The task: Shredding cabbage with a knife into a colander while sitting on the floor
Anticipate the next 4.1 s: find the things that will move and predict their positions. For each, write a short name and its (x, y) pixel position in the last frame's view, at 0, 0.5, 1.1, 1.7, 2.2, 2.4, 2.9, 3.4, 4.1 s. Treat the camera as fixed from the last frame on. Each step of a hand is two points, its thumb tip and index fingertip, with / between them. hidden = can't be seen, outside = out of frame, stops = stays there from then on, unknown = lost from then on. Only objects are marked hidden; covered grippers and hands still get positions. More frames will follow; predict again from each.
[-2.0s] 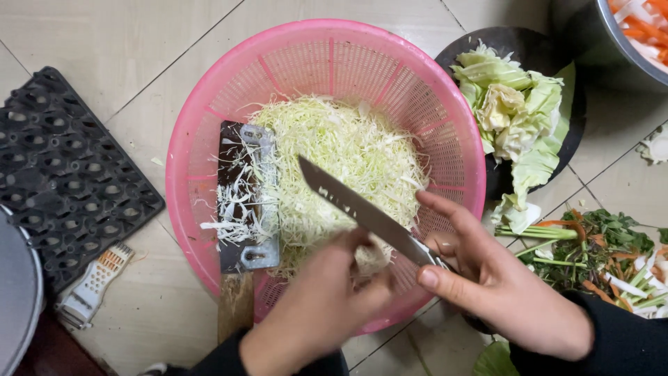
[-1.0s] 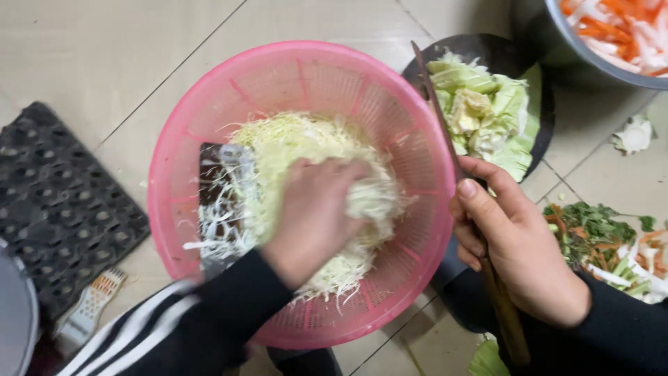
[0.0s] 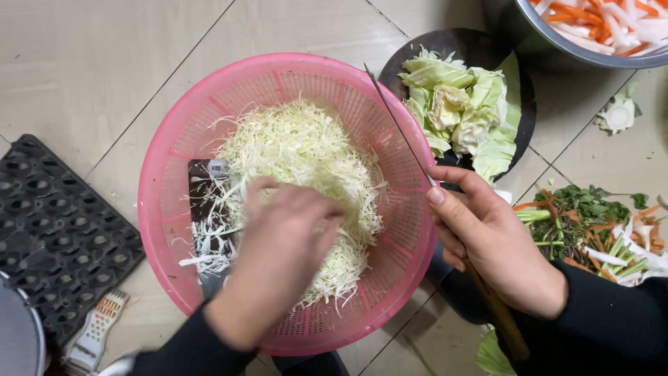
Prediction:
long knife with wooden handle: (432, 186) (435, 182) (405, 239) outside (323, 363) outside outside outside outside
small cabbage piece: hidden hidden (198, 257) outside outside outside outside outside outside
left hand: (343, 224)/(351, 212) (376, 198)/(370, 188) (191, 286)/(216, 251) outside outside outside outside outside outside
right hand: (441, 195)/(424, 177) (444, 194)/(426, 180) (393, 276)/(367, 234) outside outside/(307, 358) outside outside outside outside

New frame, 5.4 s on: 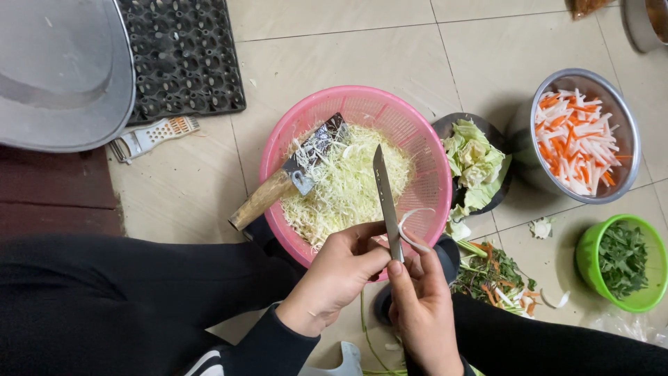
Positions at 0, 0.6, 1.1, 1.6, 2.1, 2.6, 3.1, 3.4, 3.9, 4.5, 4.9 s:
long knife with wooden handle: (396, 245) (391, 247) (377, 249) (380, 249) (383, 246) (413, 230) (400, 233) (391, 236) (370, 266) (366, 268) (374, 269)
small cabbage piece: (384, 240) (381, 227) (379, 224) (385, 232) (391, 240) hidden hidden hidden hidden hidden hidden
small cabbage piece: hidden hidden hidden hidden hidden hidden hidden (352, 145) (346, 208) (357, 224) (362, 230)
left hand: (388, 256)/(404, 232) (376, 229)/(382, 223) (370, 223)/(380, 231) (374, 236)/(383, 234) (381, 246)/(386, 241) (359, 217)/(348, 230) (344, 147)/(342, 150) (350, 153)/(347, 152) (342, 225)/(346, 209) (348, 236)/(352, 217) (346, 246)/(353, 238)
right hand: (395, 269)/(402, 237) (394, 273)/(400, 234) (377, 278)/(385, 236) (378, 275)/(386, 238) (383, 273)/(392, 240) (417, 251)/(416, 221) (401, 253)/(408, 232) (392, 259)/(396, 238) (362, 295)/(374, 248) (358, 292)/(371, 248) (364, 289)/(378, 245)

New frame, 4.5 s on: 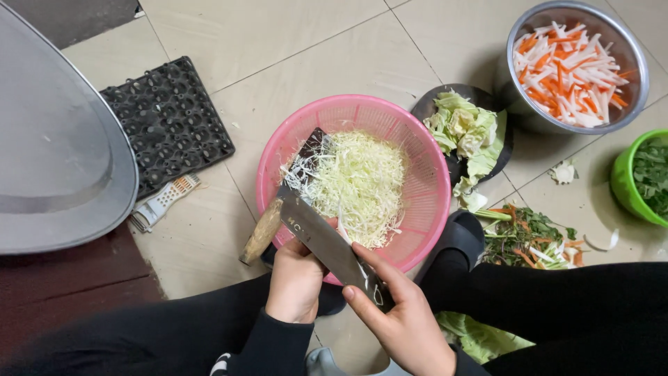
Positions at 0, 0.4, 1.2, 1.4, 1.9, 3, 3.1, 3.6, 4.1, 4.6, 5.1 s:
long knife with wooden handle: (353, 272) (359, 271) (366, 265) (367, 265) (363, 268) (358, 272) (358, 272) (360, 268) (364, 265) (357, 271) (355, 271)
small cabbage piece: (341, 230) (349, 234) (361, 237) (362, 237) hidden (350, 239) (351, 239) (355, 240) (365, 248) (355, 244) (346, 240)
left hand: (335, 244)/(335, 224) (337, 253)/(343, 243) (353, 261)/(360, 256) (356, 262)/(363, 256) (333, 245)/(339, 238) (339, 253)/(343, 244) (338, 251)/(345, 240) (343, 257)/(350, 243) (357, 263)/(364, 248) (331, 248)/(333, 239) (337, 250)/(341, 234)
right hand: (350, 297)/(354, 251) (354, 293)/(358, 246) (361, 285)/(367, 241) (361, 285)/(367, 240) (357, 287)/(380, 233) (352, 293)/(356, 249) (353, 293)/(357, 251) (353, 290)/(359, 251) (357, 285)/(367, 245) (352, 293)/(364, 237) (351, 293)/(355, 245)

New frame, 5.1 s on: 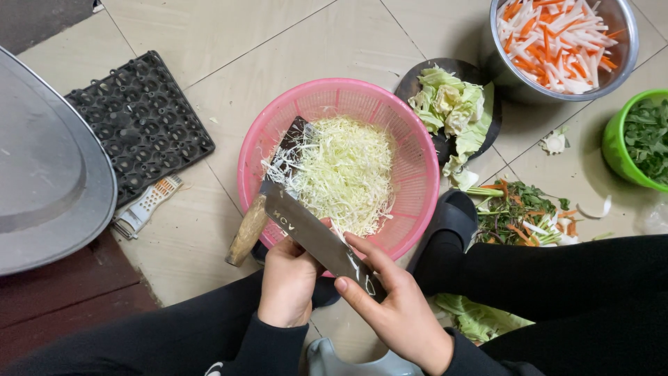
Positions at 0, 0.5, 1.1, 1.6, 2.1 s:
long knife with wooden handle: (345, 264) (348, 265) (373, 243) (390, 217) (419, 198)
left hand: (327, 244)/(330, 226) (327, 246)/(333, 238) (340, 249)/(336, 231) (347, 171)/(343, 159) (390, 177)/(386, 171)
right hand: (342, 287)/(344, 238) (344, 287)/(350, 232) (363, 258)/(383, 209) (397, 232)/(399, 214) (428, 216)/(416, 212)

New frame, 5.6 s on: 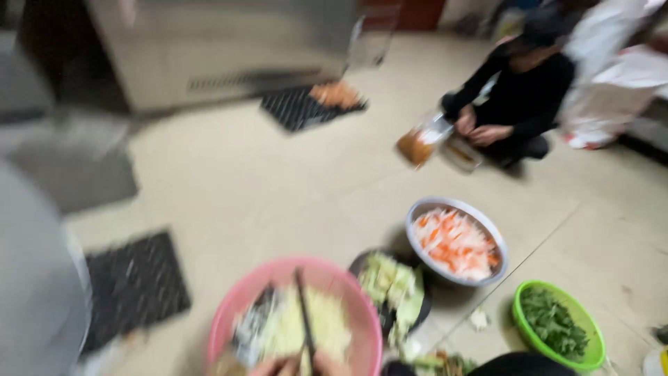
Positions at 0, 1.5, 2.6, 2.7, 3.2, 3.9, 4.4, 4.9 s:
long knife with wooden handle: (308, 334) outside outside outside (296, 372) outside outside outside
small cabbage piece: (304, 362) (272, 362) (287, 365) (288, 365) (280, 363) (268, 364) (275, 363) (285, 369)
left hand: (295, 351)/(298, 345) (265, 368)/(272, 359) outside/(290, 359) outside/(292, 360) outside/(283, 353) (260, 364)/(269, 358) (268, 364)/(278, 363) (279, 373)/(291, 366)
right hand: (326, 353)/(310, 356) outside/(281, 375) outside/(293, 366) outside/(295, 366) outside/(312, 355) outside outside/(282, 372) outside/(291, 366)

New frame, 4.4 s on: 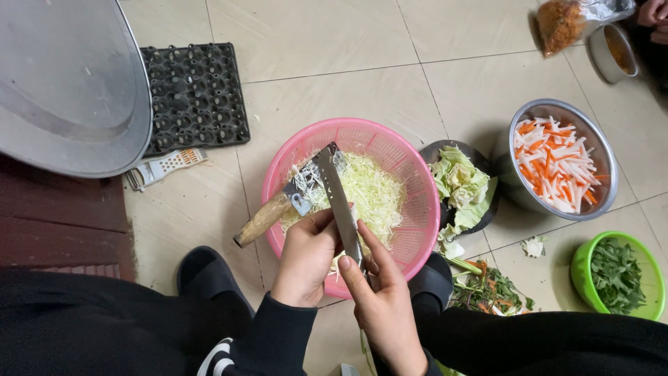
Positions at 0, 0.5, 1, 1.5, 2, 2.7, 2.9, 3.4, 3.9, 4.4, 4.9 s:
long knife with wooden handle: (352, 245) (360, 240) (400, 244) (411, 246) (401, 254) (397, 260) (395, 264) (387, 260) (397, 259) (393, 263) (376, 252)
small cabbage piece: (353, 215) (364, 226) hidden hidden hidden hidden hidden hidden hidden hidden hidden
thin cabbage strip: hidden hidden hidden hidden hidden hidden (325, 224) (355, 221) (352, 228) (374, 228) (345, 218)
left hand: (346, 214)/(356, 216) (357, 227)/(369, 224) (346, 225)/(343, 202) (339, 219)/(324, 188) (328, 247)/(325, 246) (314, 243)/(307, 243) (327, 233)/(324, 225) (342, 235)/(350, 224) (350, 236)/(352, 222) (365, 234)/(368, 226) (338, 214)/(340, 204)
right hand: (343, 266)/(357, 226) (354, 261)/(367, 223) (409, 241)/(414, 222) (425, 236)/(407, 228) (411, 242)/(405, 224) (414, 240)/(394, 228) (411, 238)/(391, 229) (404, 237)/(371, 237) (413, 236)/(385, 227) (413, 236)/(381, 222) (380, 257)/(368, 225)

